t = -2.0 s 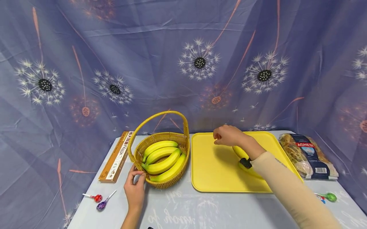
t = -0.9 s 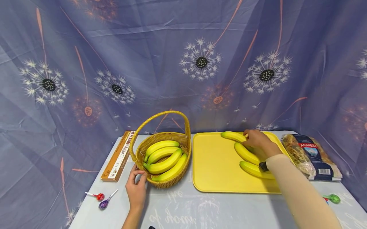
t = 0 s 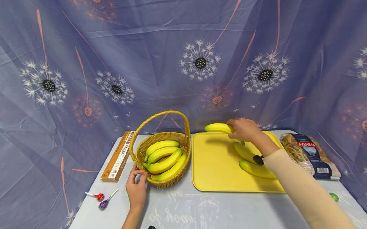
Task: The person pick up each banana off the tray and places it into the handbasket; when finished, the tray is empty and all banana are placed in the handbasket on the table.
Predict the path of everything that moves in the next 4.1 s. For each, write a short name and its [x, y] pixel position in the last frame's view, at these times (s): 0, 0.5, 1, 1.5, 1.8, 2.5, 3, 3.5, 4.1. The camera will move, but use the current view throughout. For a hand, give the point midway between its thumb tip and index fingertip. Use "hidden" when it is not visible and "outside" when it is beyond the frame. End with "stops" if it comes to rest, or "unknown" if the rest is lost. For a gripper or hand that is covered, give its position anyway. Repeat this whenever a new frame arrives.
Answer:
yellow banana: [223, 128] [212, 132] [195, 138] [179, 145] [172, 146] [167, 143] [167, 141] [168, 140] [170, 140]
right hand: [229, 131] [216, 133] [198, 140] [182, 146] [174, 147] [169, 144] [171, 140] [173, 139] [176, 140]

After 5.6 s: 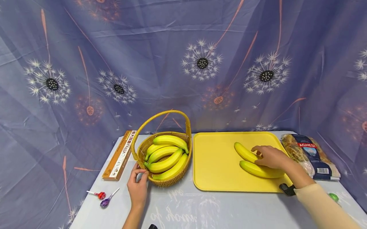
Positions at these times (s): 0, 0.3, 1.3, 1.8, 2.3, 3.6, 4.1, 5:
yellow banana: [250, 156] [250, 156] [238, 149] [222, 148] [212, 145] [178, 142] [165, 146] [150, 159]
right hand: [254, 159] [255, 160] [242, 152] [226, 151] [216, 149] [179, 145] [163, 146] [148, 157]

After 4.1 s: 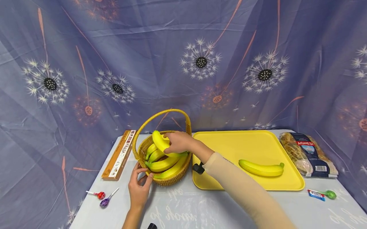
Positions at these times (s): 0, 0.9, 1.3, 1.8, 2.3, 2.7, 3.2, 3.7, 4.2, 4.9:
yellow banana: [164, 146] [150, 158] stops
yellow banana: [261, 170] [261, 170] [261, 170] [261, 170] [261, 170] [261, 170] [261, 170] [259, 169] [256, 167] [224, 157]
right hand: [163, 146] [147, 157] [146, 159] [150, 147] [170, 140] [201, 145] [235, 154] [254, 168] [250, 166] [219, 154]

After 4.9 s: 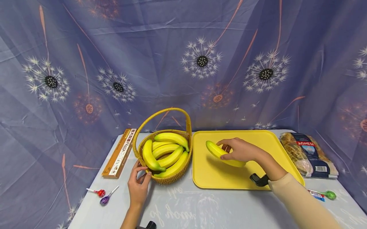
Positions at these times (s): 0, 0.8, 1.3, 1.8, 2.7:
yellow banana: [224, 156] [185, 140] [173, 143] [167, 151] [162, 158]
right hand: [219, 153] [179, 128] [165, 129] [159, 137] [155, 147]

